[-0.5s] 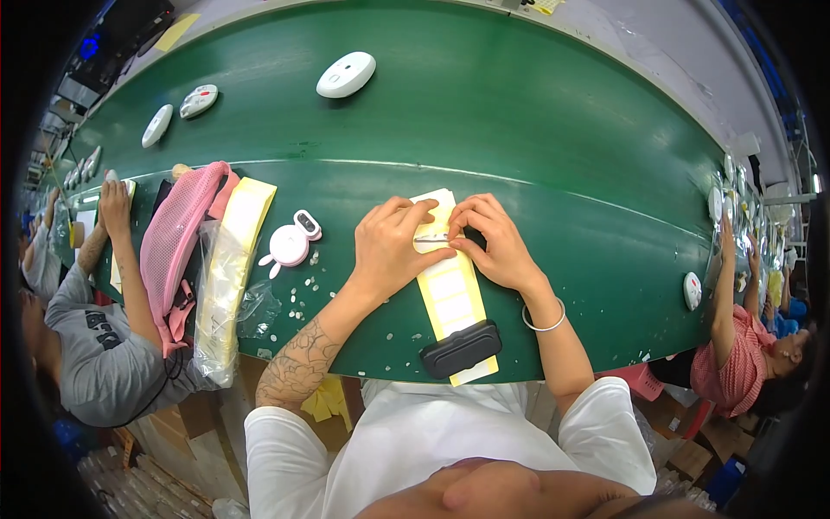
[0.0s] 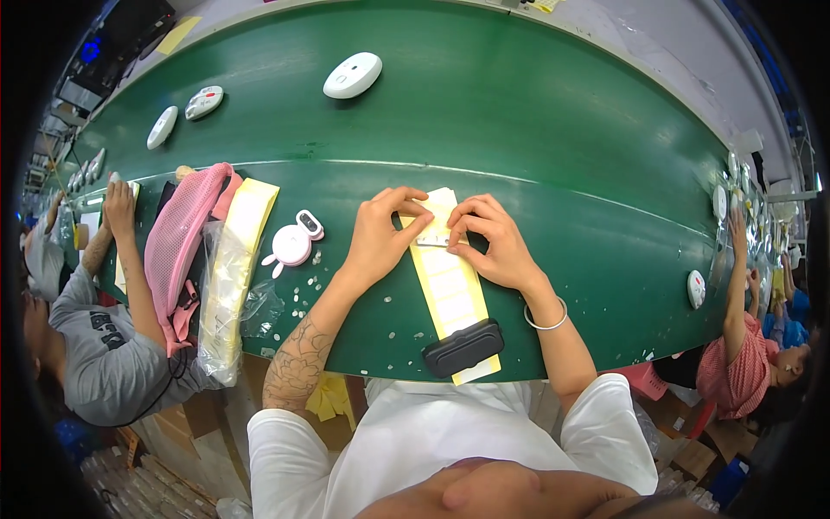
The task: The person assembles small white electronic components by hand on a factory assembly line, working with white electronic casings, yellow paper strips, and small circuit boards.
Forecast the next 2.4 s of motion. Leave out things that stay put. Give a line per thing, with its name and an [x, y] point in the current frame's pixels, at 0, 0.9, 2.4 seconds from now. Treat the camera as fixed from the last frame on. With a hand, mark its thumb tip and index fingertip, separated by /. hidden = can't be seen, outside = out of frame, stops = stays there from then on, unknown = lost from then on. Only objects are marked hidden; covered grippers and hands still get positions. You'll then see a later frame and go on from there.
small white sticker label: [433, 240] [431, 239] [449, 232]
left hand: [428, 217]/[421, 200] [427, 225]/[423, 201] [448, 231]/[445, 202]
right hand: [455, 247]/[461, 242] [456, 238]/[459, 235] [459, 231]/[469, 196]

